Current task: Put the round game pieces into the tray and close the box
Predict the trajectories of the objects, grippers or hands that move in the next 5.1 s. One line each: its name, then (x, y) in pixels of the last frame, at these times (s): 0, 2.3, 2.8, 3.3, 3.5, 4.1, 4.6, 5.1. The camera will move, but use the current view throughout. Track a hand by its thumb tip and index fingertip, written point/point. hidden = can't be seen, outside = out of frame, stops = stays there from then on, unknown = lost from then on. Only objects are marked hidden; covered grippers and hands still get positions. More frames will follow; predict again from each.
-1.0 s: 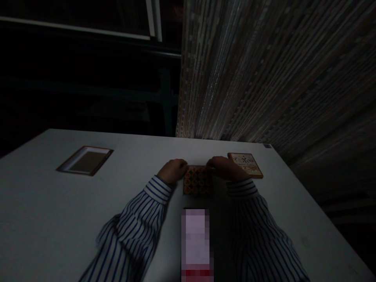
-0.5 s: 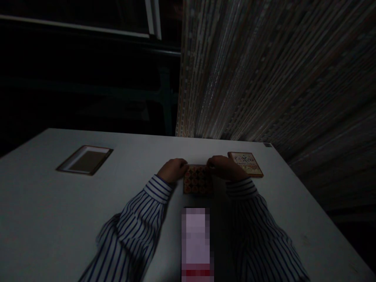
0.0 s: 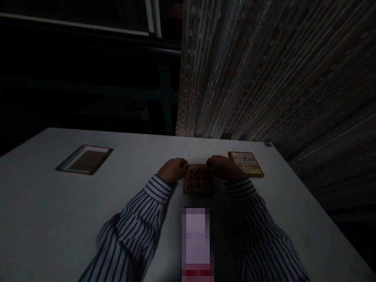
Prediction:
left hand: (189, 166)/(190, 167) (190, 166)/(189, 169) (189, 166)/(189, 169) (189, 165)/(190, 165) (187, 165)/(188, 162) (180, 175)/(181, 171) stops
right hand: (209, 167)/(209, 167) (211, 168)/(208, 168) (211, 168)/(208, 167) (213, 167)/(209, 165) (217, 168)/(214, 165) (213, 175)/(210, 173) stops

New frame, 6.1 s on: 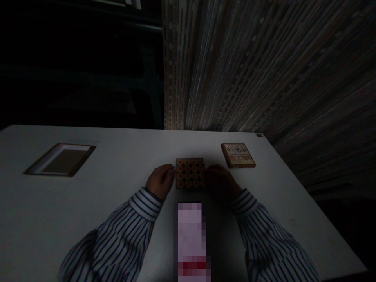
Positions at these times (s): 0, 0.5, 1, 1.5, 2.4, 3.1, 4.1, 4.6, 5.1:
left hand: (173, 172)/(174, 168) (173, 172)/(174, 168) (173, 172)/(174, 168) (173, 172)/(174, 168) (173, 173)/(174, 168) (177, 178)/(176, 168) (181, 184)/(181, 170) stops

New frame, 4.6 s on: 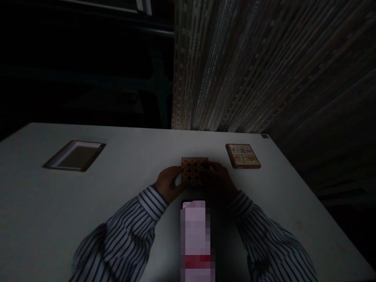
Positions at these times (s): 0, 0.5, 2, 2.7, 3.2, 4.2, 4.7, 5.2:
left hand: (186, 182)/(186, 169) (185, 182)/(186, 168) (186, 181)/(186, 168) (184, 189)/(182, 171) (181, 186)/(183, 172) (180, 186)/(181, 172) stops
right hand: (203, 176)/(200, 171) (196, 178)/(194, 171) (203, 172)/(200, 164) (209, 185)/(206, 169) (209, 184)/(205, 170) (206, 184)/(203, 171) stops

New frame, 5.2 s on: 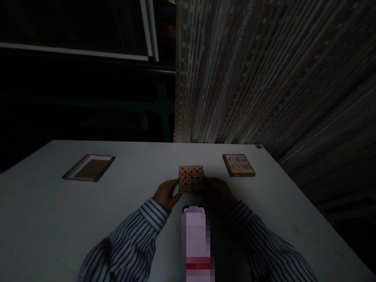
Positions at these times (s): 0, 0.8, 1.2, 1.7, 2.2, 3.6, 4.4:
left hand: (180, 192)/(181, 180) (179, 192)/(179, 179) (179, 195)/(177, 180) (157, 196)/(158, 194) (122, 196)/(122, 190) (82, 183)/(80, 181) (85, 177)/(82, 174)
right hand: (204, 190)/(202, 179) (204, 192)/(203, 176) (205, 192)/(206, 175) (210, 179)/(209, 169) (171, 172)/(170, 163) (113, 161)/(118, 156) (109, 157)/(114, 156)

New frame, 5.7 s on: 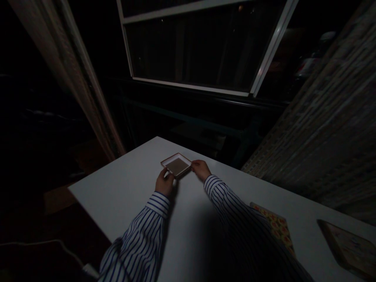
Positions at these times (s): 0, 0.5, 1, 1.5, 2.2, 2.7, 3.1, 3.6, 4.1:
square cardboard box lid: (176, 165) (177, 162) (179, 162) (187, 165) (202, 168) (215, 171) (226, 173) (238, 178) (246, 180)
left hand: (174, 173)/(170, 167) (172, 174)/(166, 167) (173, 174)/(169, 167) (178, 176)/(173, 168) (191, 179)/(185, 170) (205, 183)/(198, 173) (217, 190)/(205, 173) (232, 202)/(214, 175) (235, 201)/(225, 182)
right hand: (192, 165)/(189, 164) (194, 165)/(192, 162) (196, 167)/(196, 162) (205, 171)/(205, 166) (224, 176)/(221, 172) (240, 184)/(236, 178) (252, 189)/(248, 184) (266, 199)/(261, 192) (273, 207)/(269, 198)

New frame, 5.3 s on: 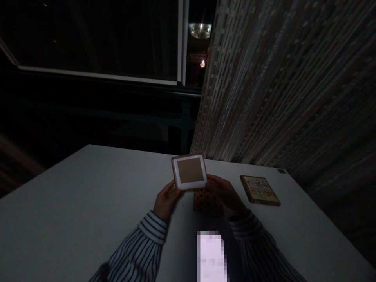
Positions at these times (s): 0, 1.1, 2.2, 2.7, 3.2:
square cardboard box lid: (189, 172) (198, 170) (197, 169) (199, 172) (197, 173)
left hand: (181, 190)/(177, 178) (180, 162)/(181, 159) (181, 167)/(183, 161) (181, 165)/(182, 164) (182, 167)/(182, 167)
right hand: (206, 184)/(201, 176) (217, 180)/(211, 172) (218, 179)/(214, 172) (220, 177)/(215, 169) (220, 177)/(214, 169)

